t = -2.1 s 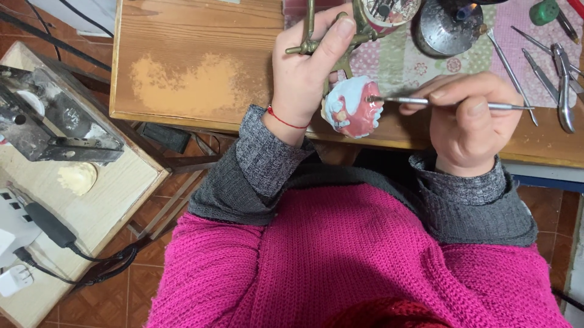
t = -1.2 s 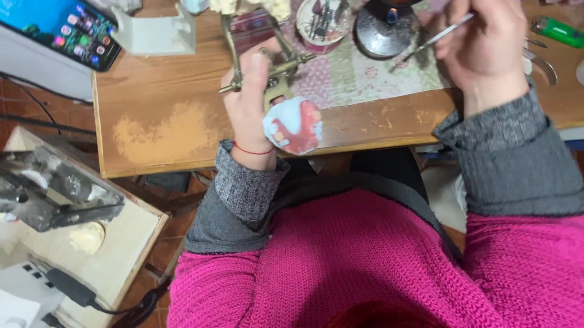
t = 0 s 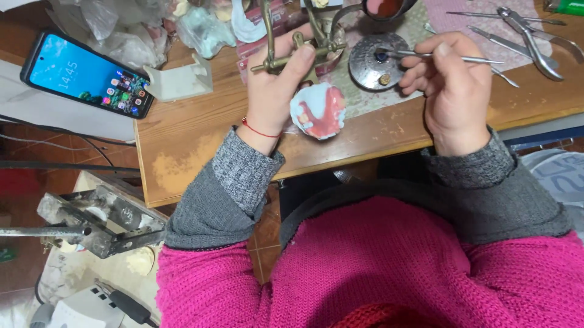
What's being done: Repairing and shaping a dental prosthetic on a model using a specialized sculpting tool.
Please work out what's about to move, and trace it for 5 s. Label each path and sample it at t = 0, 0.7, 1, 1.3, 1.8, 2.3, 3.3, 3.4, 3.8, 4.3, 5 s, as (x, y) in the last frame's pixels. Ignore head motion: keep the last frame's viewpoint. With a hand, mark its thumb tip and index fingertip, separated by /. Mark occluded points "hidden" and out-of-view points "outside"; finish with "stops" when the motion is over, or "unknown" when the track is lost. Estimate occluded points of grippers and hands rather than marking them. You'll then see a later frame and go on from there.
metal wax sculpting spatula: (443, 57) (440, 58) (440, 59) (440, 62) (437, 63) (439, 63) (398, 113) (398, 115) (399, 111) (393, 112) (394, 115)
left hand: (308, 50)/(313, 25) (311, 54)/(313, 36) (311, 57)/(315, 30) (313, 58)/(316, 31) (310, 58)/(316, 32) (310, 58)/(314, 46) (315, 65)/(316, 62) (314, 65)/(314, 63) (313, 63)/(313, 65) stops
right hand: (445, 46)/(427, 51) (451, 49)/(429, 55) (450, 51)/(428, 58) (446, 53)/(427, 59) (444, 55)/(424, 62) (445, 55)/(427, 61) (400, 112)/(382, 110) (403, 113)/(385, 112) (401, 110)/(385, 110) (394, 111)/(381, 109) (394, 115)/(381, 111)

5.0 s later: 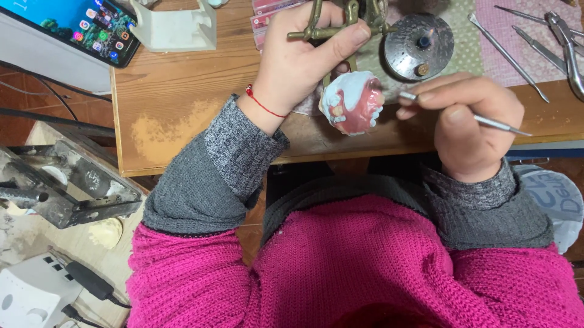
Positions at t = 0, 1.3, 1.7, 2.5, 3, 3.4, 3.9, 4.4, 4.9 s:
metal wax sculpting spatula: (451, 111) (527, 26) (548, 9) (492, 86) (445, 102) (444, 102) (453, 101) (456, 121) (458, 128)
left hand: (362, 30)/(355, 41) (350, 30)/(348, 38) (353, 31)/(347, 40) (354, 28)/(356, 30) (355, 30)/(358, 23) (354, 29)/(357, 22) (352, 29)/(356, 21) (354, 27)/(356, 28) (354, 25)/(354, 27)
right hand: (457, 112)/(431, 103) (572, 24)/(514, 27) (574, 12)/(524, 10) (519, 83)/(480, 81) (460, 108)/(427, 103) (462, 108)/(429, 101) (473, 104)/(440, 101) (453, 115)/(436, 108) (453, 119)/(437, 116)

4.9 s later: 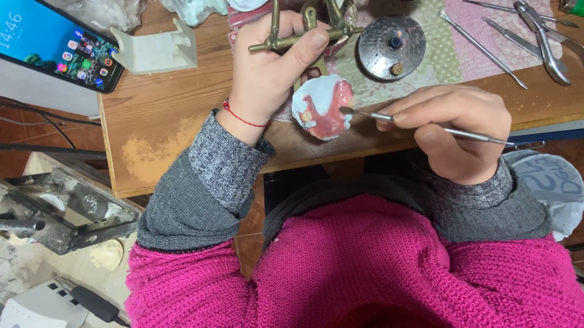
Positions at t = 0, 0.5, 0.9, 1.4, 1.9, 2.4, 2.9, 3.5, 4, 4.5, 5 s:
metal wax sculpting spatula: (427, 127) (423, 132) (497, 28) (503, 8) (419, 109) (414, 114) (408, 115) (417, 94) (412, 92) (412, 92) (467, 53)
left hand: (321, 35)/(323, 36) (321, 36)/(322, 41) (321, 33)/(322, 40) (322, 34)/(318, 45) (321, 35)/(315, 48) (323, 36)/(315, 46) (324, 37)/(314, 49) (320, 35)/(313, 51) (318, 32)/(311, 49) (315, 35)/(309, 46) (308, 33)/(309, 33)
right hand: (421, 118)/(406, 116) (414, 127)/(402, 124) (498, 31)/(475, 28) (503, 10)/(476, 13) (428, 117)/(403, 105) (420, 117)/(400, 107) (402, 117)/(392, 106) (432, 102)/(409, 93) (431, 96)/(408, 92) (434, 94)/(409, 91) (490, 53)/(462, 59)

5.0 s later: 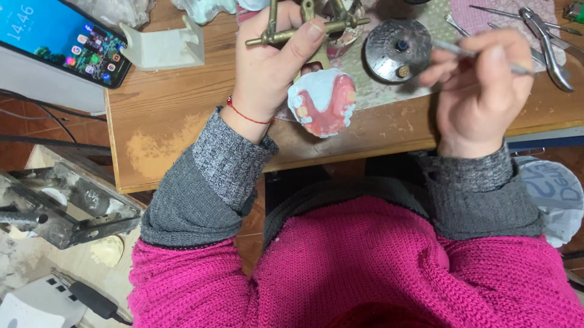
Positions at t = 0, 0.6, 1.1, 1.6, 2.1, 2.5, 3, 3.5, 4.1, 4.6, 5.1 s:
dental model with pink wax denture on brass articulator: (322, 97) (318, 97) (315, 97) (314, 101) (314, 107) (313, 109) (314, 110) (313, 107) (317, 94) (322, 87) (325, 90)
metal wax sculpting spatula: (474, 56) (467, 49) (471, 48) (473, 48) (409, 93) (406, 97) (394, 93) (393, 99) (467, 50) stops
left hand: (318, 30)/(319, 32) (316, 30)/(313, 23) (316, 34)/(307, 15) (318, 38)/(306, 14) (318, 41)/(305, 19) (316, 45)/(303, 28) (316, 46)/(303, 30) (314, 41)/(302, 26) (315, 27)/(307, 15) (320, 24)/(308, 13) (324, 29)/(313, 11)
right hand: (497, 56)/(470, 61) (486, 38)/(462, 51) (489, 39)/(464, 52) (489, 41)/(465, 53) (437, 84)/(409, 94) (432, 88)/(406, 98) (420, 81)/(398, 91) (418, 84)/(397, 98) (494, 42)/(461, 56) (491, 49)/(459, 56) (493, 44)/(461, 56)

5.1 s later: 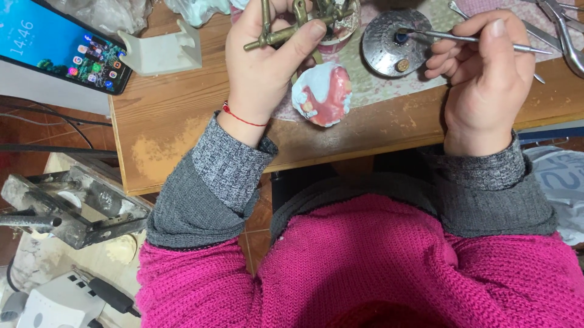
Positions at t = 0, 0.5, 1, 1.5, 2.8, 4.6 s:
metal wax sculpting spatula: (474, 41) (473, 46) (473, 47) (473, 48) (393, 121) (376, 129)
left hand: (316, 26)/(305, 9) (317, 27)/(304, 22) (318, 29)/(304, 17) (318, 30)/(306, 18) (320, 39)/(318, 32) (320, 33)/(316, 34)
right hand: (500, 32)/(466, 46) (500, 35)/(462, 52) (489, 33)/(464, 50) (488, 36)/(462, 51) (393, 134)/(381, 119) (367, 138)/(370, 117)

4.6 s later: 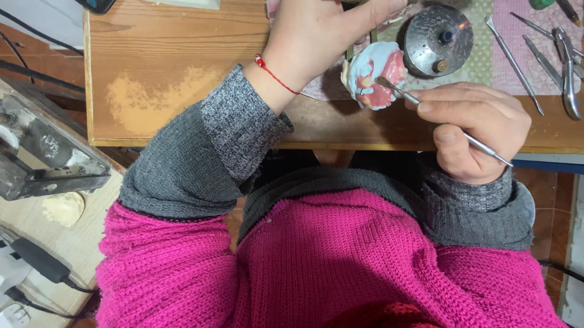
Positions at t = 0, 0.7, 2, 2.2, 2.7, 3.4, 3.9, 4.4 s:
metal wax sculpting spatula: (443, 122) (450, 136) (454, 127) (452, 125) (495, 93) outside (570, 51) (558, 78)
left hand: (397, 0)/(383, 2) outside outside outside outside outside outside outside
right hand: (440, 129)/(430, 107) (443, 152)/(433, 123) (444, 120)/(439, 108) (443, 118)/(437, 105) (496, 109)/(471, 86) outside/(566, 28) outside/(551, 60) (566, 97)/(538, 88)

